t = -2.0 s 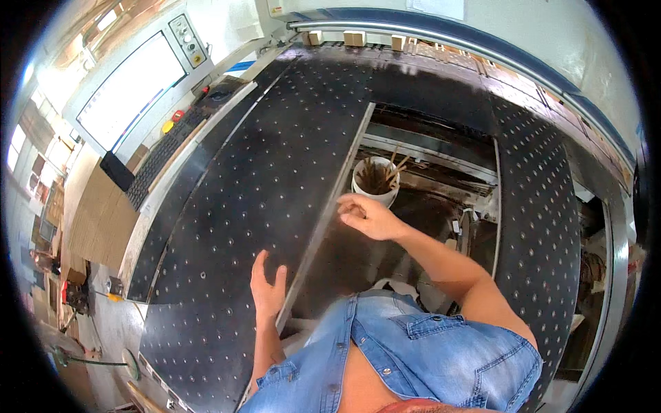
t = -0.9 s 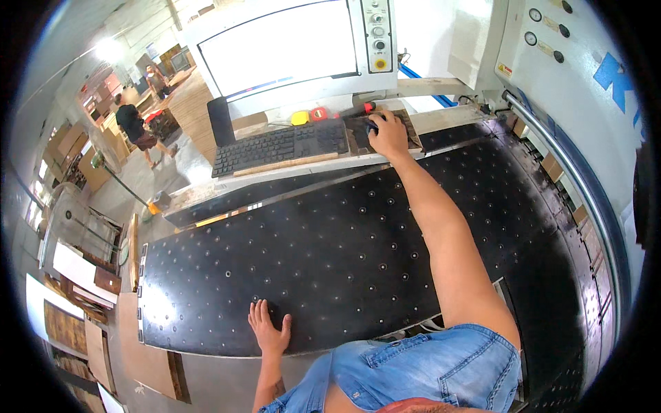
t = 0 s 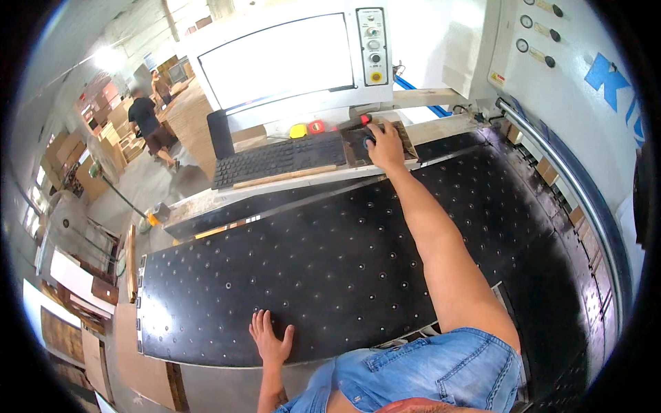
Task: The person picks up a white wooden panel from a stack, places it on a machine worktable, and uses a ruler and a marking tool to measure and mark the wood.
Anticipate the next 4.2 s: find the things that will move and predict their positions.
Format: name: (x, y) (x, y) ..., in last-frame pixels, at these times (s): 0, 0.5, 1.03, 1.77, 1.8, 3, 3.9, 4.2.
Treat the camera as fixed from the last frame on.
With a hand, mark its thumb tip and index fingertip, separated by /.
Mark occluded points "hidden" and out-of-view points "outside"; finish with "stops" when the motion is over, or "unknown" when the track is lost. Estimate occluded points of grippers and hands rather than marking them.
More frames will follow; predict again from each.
left hand: (291, 329)/(267, 313) (289, 329)/(265, 310) (328, 384)/(345, 359) outside outside unknown
right hand: (369, 142)/(371, 125) (358, 203)/(372, 175) outside unknown

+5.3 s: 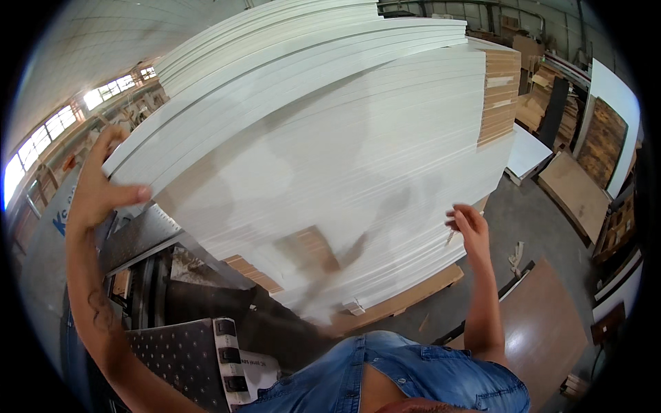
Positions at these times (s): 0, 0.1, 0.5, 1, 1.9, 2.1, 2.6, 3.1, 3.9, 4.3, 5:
bundle of white door panels: (279, 70) (280, 78) (277, 84) (263, 101) (195, 353) (204, 403) outside outside (152, 391) (135, 374) (128, 375)
left hand: (147, 195)/(133, 140) (129, 220)/(114, 159) (57, 221)/(97, 194) (46, 242)/(85, 235) outside unknown
right hand: (459, 212)/(455, 206) (447, 183)/(441, 174) (414, 37)/(390, 59) (431, 31)/(396, 60) (451, 194)/(408, 169) (445, 285)/(402, 239) outside/(214, 394) (200, 412)/(198, 401) (156, 366)/(169, 365) (199, 379)/(212, 375) (255, 312)/(263, 287)

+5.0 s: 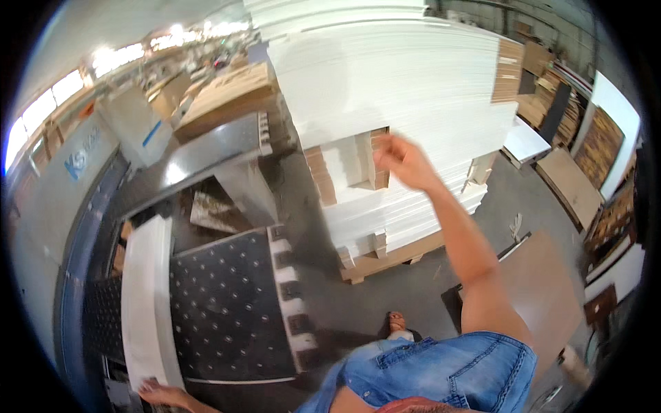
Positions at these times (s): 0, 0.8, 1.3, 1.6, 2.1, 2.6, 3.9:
bundle of white door panels: (147, 305) (179, 119) (179, 119) (179, 119) (179, 119) (179, 119) hidden
single white door panel: outside outside outside outside outside outside (136, 345)
left hand: (143, 384)/(138, 381) (213, 35)/(201, 38) (245, 7)/(233, 7) outside outside outside outside
right hand: (376, 157)/(376, 145) (356, 28)/(360, 13) (353, 36)/(363, 32) (356, 37)/(371, 37) (357, 39)/(370, 35) (357, 4)/(363, 7) (146, 254)/(142, 251)

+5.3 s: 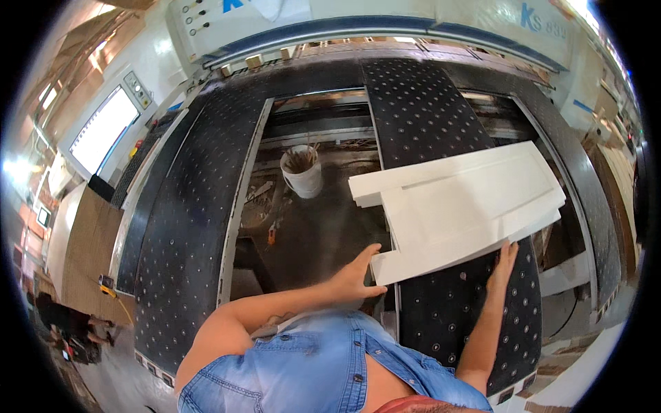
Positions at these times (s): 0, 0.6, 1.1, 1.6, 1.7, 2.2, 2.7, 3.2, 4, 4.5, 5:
bundle of white door panels: (475, 227) (455, 183) (443, 158) stops
single white door panel: (470, 204) (449, 168) (440, 128) stops
yellow air blow gun with hose: (106, 290) (106, 290) (106, 290) (107, 303) (98, 310) (158, 216) (199, 156) (187, 146) (206, 187) (117, 260) (114, 287)
left hand: (381, 290)/(375, 245) (380, 245)/(368, 205) (139, 269)/(139, 277) (107, 300)/(105, 308) (102, 306)/(101, 313) (159, 219)/(153, 224) (206, 160)/(195, 171) (191, 148)/(180, 161) (221, 190)/(212, 196) (123, 254)/(118, 251) (105, 287)/(102, 289)
right hand: (509, 242)/(514, 241) (484, 187)/(504, 193) (487, 145)/(497, 146) (456, 93)/(467, 93) (439, 84)/(448, 85) (345, 69)/(347, 68) (335, 81)/(336, 81) (316, 78)/(318, 80) (251, 113)/(249, 119) (256, 148)/(254, 145) (282, 199)/(285, 189)

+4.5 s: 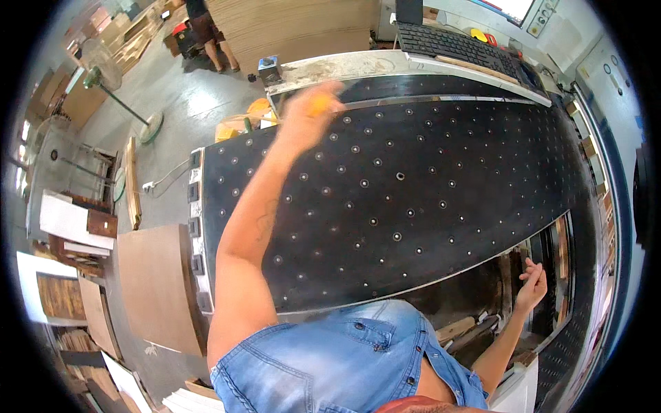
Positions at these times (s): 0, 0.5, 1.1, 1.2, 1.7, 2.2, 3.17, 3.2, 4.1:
yellow air blow gun with hose: (321, 104) (267, 78) (257, 83) stops
left hand: (339, 109)/(336, 90) (257, 68)/(251, 62) (432, 291)/(454, 269) (413, 353)/(442, 345) (379, 398)/(398, 393) (436, 371)/(449, 364) (480, 247)/(487, 223) (479, 246)/(485, 222) (467, 253)/(466, 217)
right hand: (534, 266)/(535, 256) (480, 320)/(489, 313) (323, 372)/(321, 374) (317, 377)/(311, 376) (331, 387)/(326, 383) (351, 388)/(345, 386) (564, 245)/(559, 241) (564, 240)/(560, 240) (565, 252)/(552, 235)

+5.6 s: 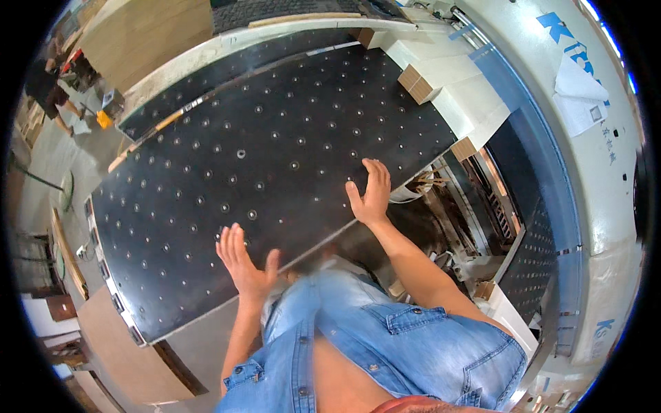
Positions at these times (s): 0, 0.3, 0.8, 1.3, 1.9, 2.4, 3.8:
bundle of white door panels: (506, 318) (506, 318) (506, 318) (480, 344) (482, 326) (500, 307) (538, 294)
single white door panel: (516, 320) (516, 320) (516, 320) (490, 344) (491, 326) (509, 302) (545, 291)
left hand: (273, 253)/(237, 232) (278, 256)/(248, 230) (313, 245)/(290, 206) (420, 259)/(426, 223) (464, 285)/(477, 258) (445, 270)/(454, 241) (377, 294)/(366, 274)
right hand: (349, 185)/(366, 163) (346, 188)/(361, 170) (376, 188)/(394, 166) (507, 377)/(501, 391) (499, 360)/(492, 370) (516, 331)/(510, 341) (343, 223)/(349, 192)

